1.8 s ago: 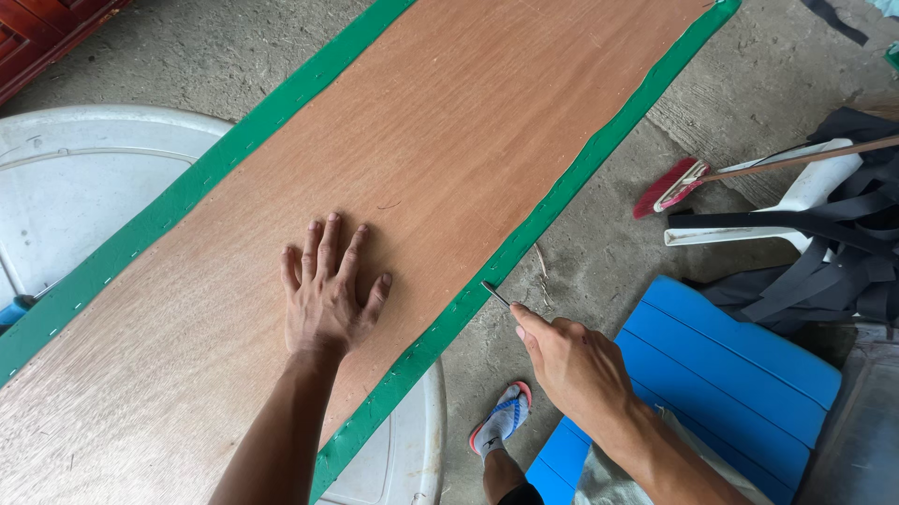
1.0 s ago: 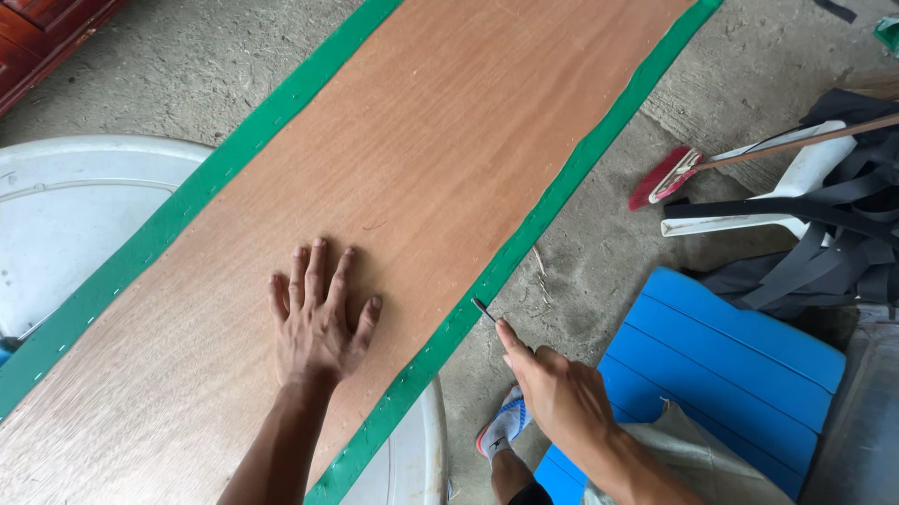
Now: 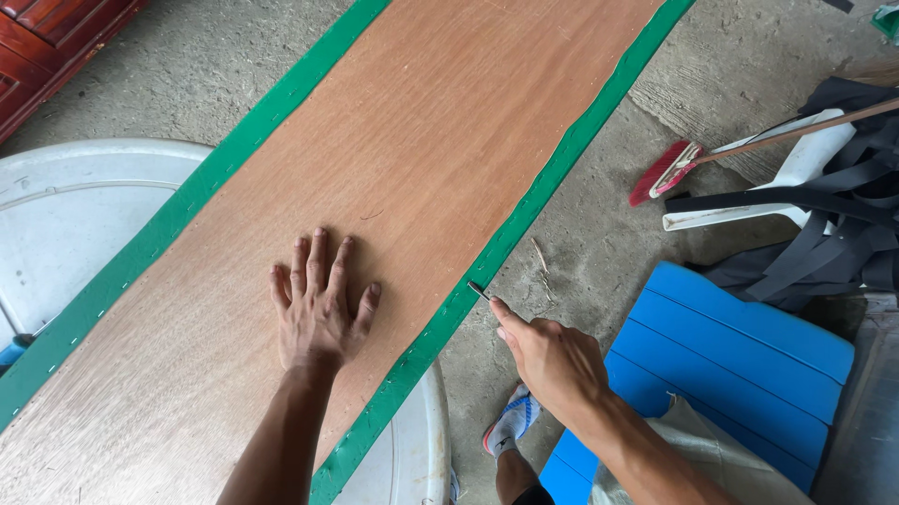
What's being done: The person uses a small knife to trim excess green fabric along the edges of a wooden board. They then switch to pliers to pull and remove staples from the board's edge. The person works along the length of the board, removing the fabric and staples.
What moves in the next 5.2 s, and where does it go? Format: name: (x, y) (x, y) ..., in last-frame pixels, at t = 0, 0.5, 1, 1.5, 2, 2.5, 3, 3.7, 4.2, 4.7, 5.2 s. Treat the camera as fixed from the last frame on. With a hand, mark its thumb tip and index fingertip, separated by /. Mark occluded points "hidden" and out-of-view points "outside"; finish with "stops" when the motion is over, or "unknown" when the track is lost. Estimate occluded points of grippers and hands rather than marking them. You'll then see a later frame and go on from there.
small screwdriver-like tool with amber handle: (489, 297) (523, 328) (515, 277) (512, 275) (514, 283) (513, 275) (532, 261) (529, 263) (530, 274) stops
left hand: (375, 287)/(345, 238) (374, 289)/(344, 239) (373, 289)/(345, 241) (374, 291)/(346, 242) (379, 299)/(351, 249) (380, 297)/(351, 249) (382, 299)/(353, 251) (388, 306)/(359, 256) stops
right hand: (501, 336)/(496, 303) (514, 339)/(524, 294) (532, 316)/(524, 282) (531, 313)/(525, 280) (530, 322)/(524, 284) (532, 317)/(524, 277) (555, 302)/(542, 267) (566, 291)/(543, 264) (553, 314)/(539, 273) (570, 300)/(547, 270) (546, 310)/(539, 274)

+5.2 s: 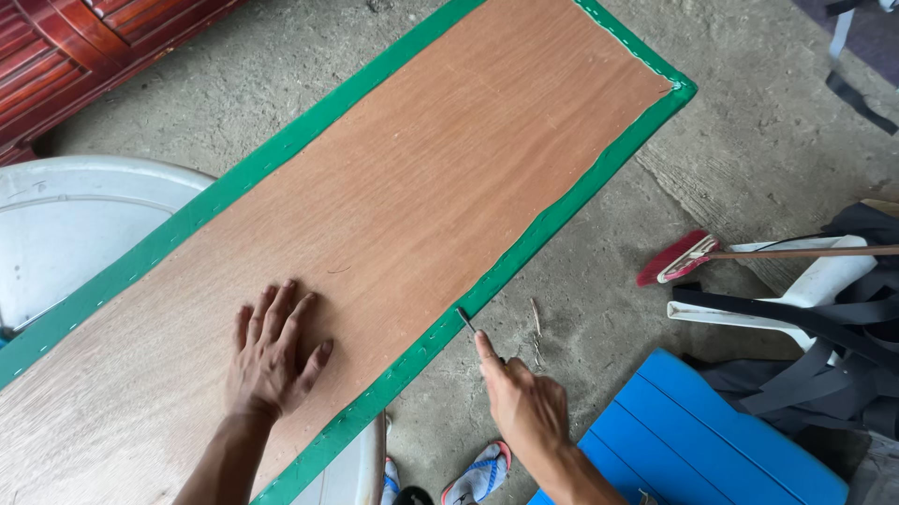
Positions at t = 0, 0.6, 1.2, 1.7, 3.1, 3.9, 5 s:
wooden board with green fabric edging: (309, 264) (309, 264) (309, 264) (309, 264) (408, 227) (410, 229) (419, 206)
small screwdriver-like tool with amber handle: (472, 327) (476, 330) (480, 340) (514, 335) (500, 289) stops
left hand: (327, 343)/(307, 292) (327, 344)/(307, 294) (326, 343)/(306, 292) (344, 310)/(326, 278) (359, 102)/(323, 83) (351, 88)/(323, 125) (343, 60)/(332, 77)
right hand: (484, 371)/(483, 332) (489, 374)/(487, 329) (481, 368)/(489, 326) (517, 367)/(523, 329) (513, 321)/(507, 292) (505, 334)/(500, 300) (503, 328)/(499, 294)

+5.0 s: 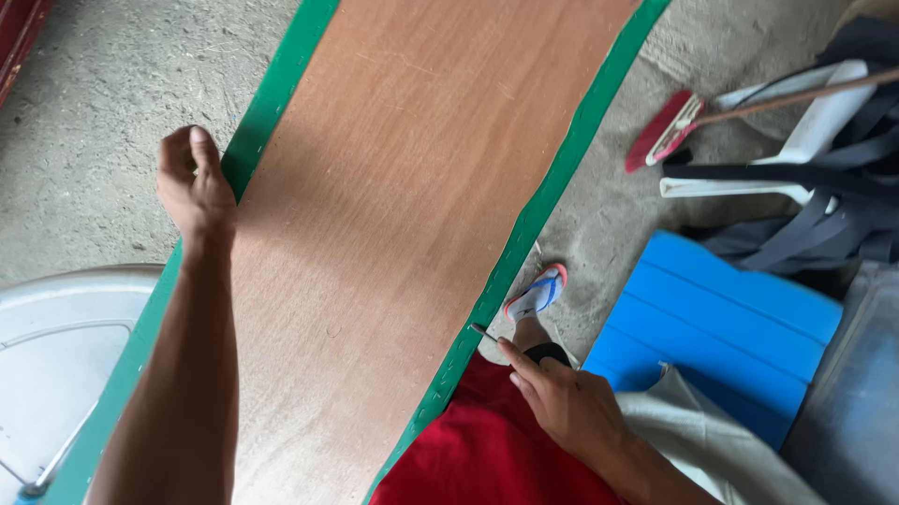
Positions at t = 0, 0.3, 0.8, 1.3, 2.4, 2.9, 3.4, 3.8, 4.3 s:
wooden board with green fabric edging: (377, 260) (377, 260) (318, 359) (297, 374) (296, 355) stops
small screwdriver-like tool with amber handle: (494, 338) (497, 349) (524, 368) (511, 378) (508, 371) (502, 377) stops
left hand: (196, 115)/(195, 125) (443, 404)/(445, 381) (468, 400)/(459, 370) (448, 411)/(430, 375) (476, 378)/(448, 360) (476, 362)/(451, 340) (473, 366)/(448, 342) stops
right hand: (515, 383)/(500, 340) (538, 390)/(507, 345) (572, 391)/(532, 362) (553, 399)/(517, 367) (544, 397)/(514, 363) (536, 399)/(502, 366) stops

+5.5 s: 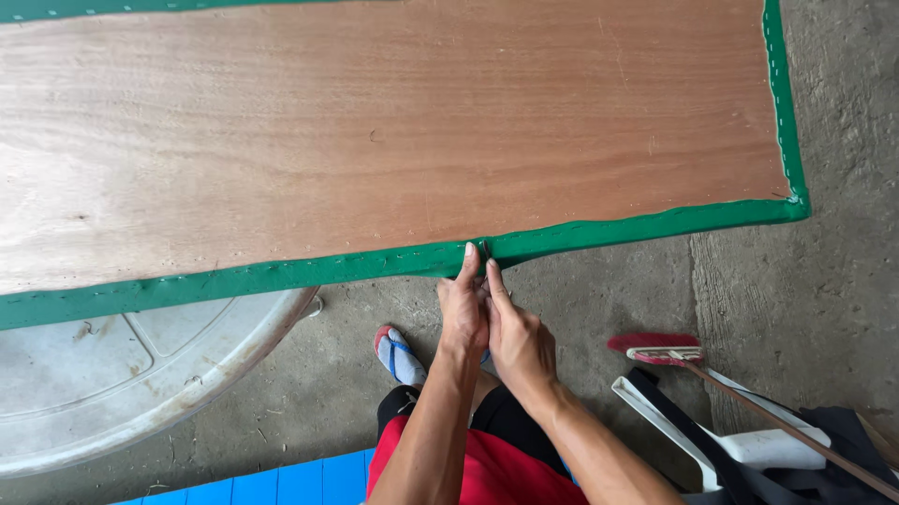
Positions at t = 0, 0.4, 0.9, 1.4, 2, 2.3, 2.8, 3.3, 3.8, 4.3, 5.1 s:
small screwdriver-like tool with amber handle: (489, 258) (491, 261) (489, 261) (517, 265) (515, 260) (512, 258) (508, 257) (528, 264) (530, 256) (519, 257) (518, 263)
left hand: (470, 251)/(472, 248) (468, 254)/(457, 242) (462, 253)/(448, 242) (498, 252)/(475, 234) (494, 250)/(475, 236) (493, 249)/(487, 241) (487, 248)/(480, 241) (502, 253)/(472, 234) (498, 252)/(473, 237) (498, 251)/(481, 239) (495, 258)/(473, 242)
right hand: (488, 299)/(492, 257) (497, 300)/(496, 261) (488, 306)/(501, 258) (529, 293)/(523, 270) (526, 292)/(522, 263) (528, 285)/(523, 264) (508, 305)/(514, 264) (541, 297)/(537, 271) (543, 274)/(537, 255) (516, 294)/(526, 255) (511, 311)/(526, 264)

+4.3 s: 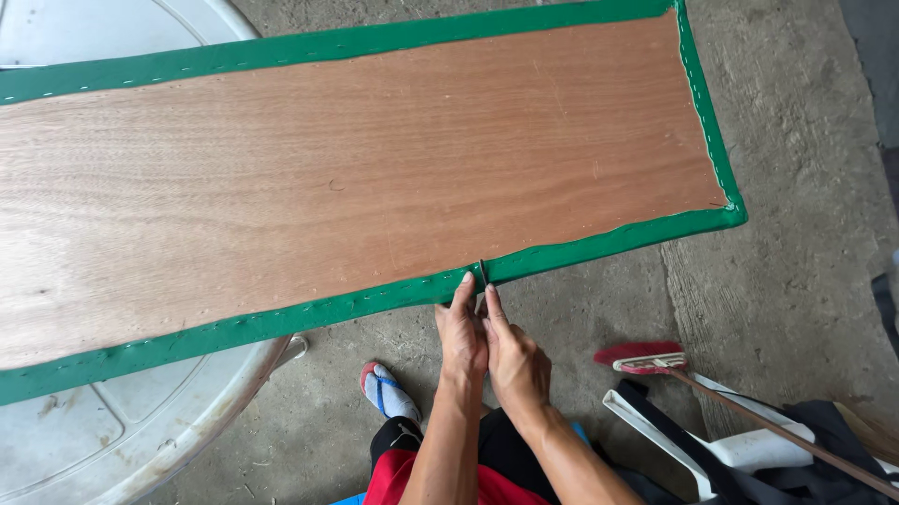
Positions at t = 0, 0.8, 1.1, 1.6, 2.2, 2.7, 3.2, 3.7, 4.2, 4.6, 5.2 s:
wooden board with green fabric edging: (317, 182) (323, 185) (323, 186) (316, 186) (318, 185) (317, 183) (325, 187) (324, 189) (336, 188) (334, 194) (340, 188)
small screwdriver-like tool with amber handle: (487, 283) (490, 288) (519, 292) (509, 294) (509, 294) (497, 285) (508, 292) (503, 291) (547, 299) (552, 293) (543, 284)
left hand: (470, 278)/(454, 266) (467, 284)/(448, 269) (485, 284)/(460, 270) (485, 280)/(459, 268) (484, 279)/(462, 267) (484, 276)/(479, 269) (486, 278)/(469, 269) (486, 280)/(475, 277) (489, 286)/(466, 274) (514, 282)/(478, 272) (516, 275)/(499, 272)
right hand: (488, 320)/(494, 281) (487, 336)/(497, 289) (525, 326)/(524, 295) (519, 323)/(515, 299) (517, 320)/(513, 296) (505, 322)/(505, 292) (515, 326)/(514, 292) (501, 332)/(507, 297) (557, 333)/(555, 308) (567, 322)/(561, 301) (547, 320)/(550, 286)

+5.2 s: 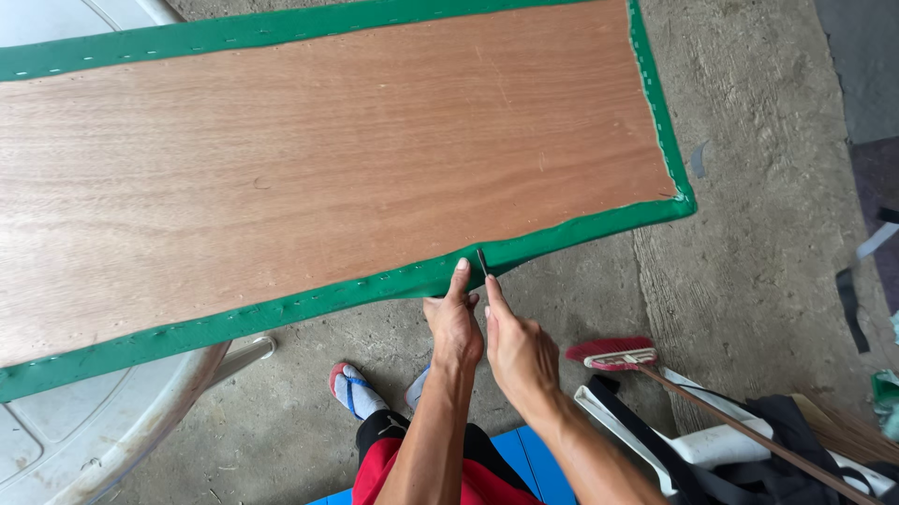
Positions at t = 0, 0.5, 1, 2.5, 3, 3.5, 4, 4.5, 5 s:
wooden board with green fabric edging: (274, 173) (281, 179) (278, 182) (276, 176) (279, 174) (282, 178) (275, 175) (285, 173) (293, 178)
small screwdriver-like tool with amber handle: (486, 274) (495, 281) (498, 285) (475, 282) (477, 277) (477, 282) (500, 327) (529, 281) (533, 278)
left hand: (463, 264)/(449, 262) (466, 273)/(441, 263) (465, 275)/(444, 264) (458, 272)/(442, 256) (464, 271)/(455, 262) (459, 277)/(446, 267) (449, 279)/(436, 265) (490, 261)/(458, 250) (491, 258)/(460, 249)
right hand: (488, 311)/(494, 276) (504, 314)/(502, 284) (497, 332)/(506, 287) (490, 318)/(484, 285) (486, 320)/(484, 281) (488, 322)/(486, 286) (501, 356)/(500, 327) (541, 301)/(535, 280) (547, 299)/(539, 280)

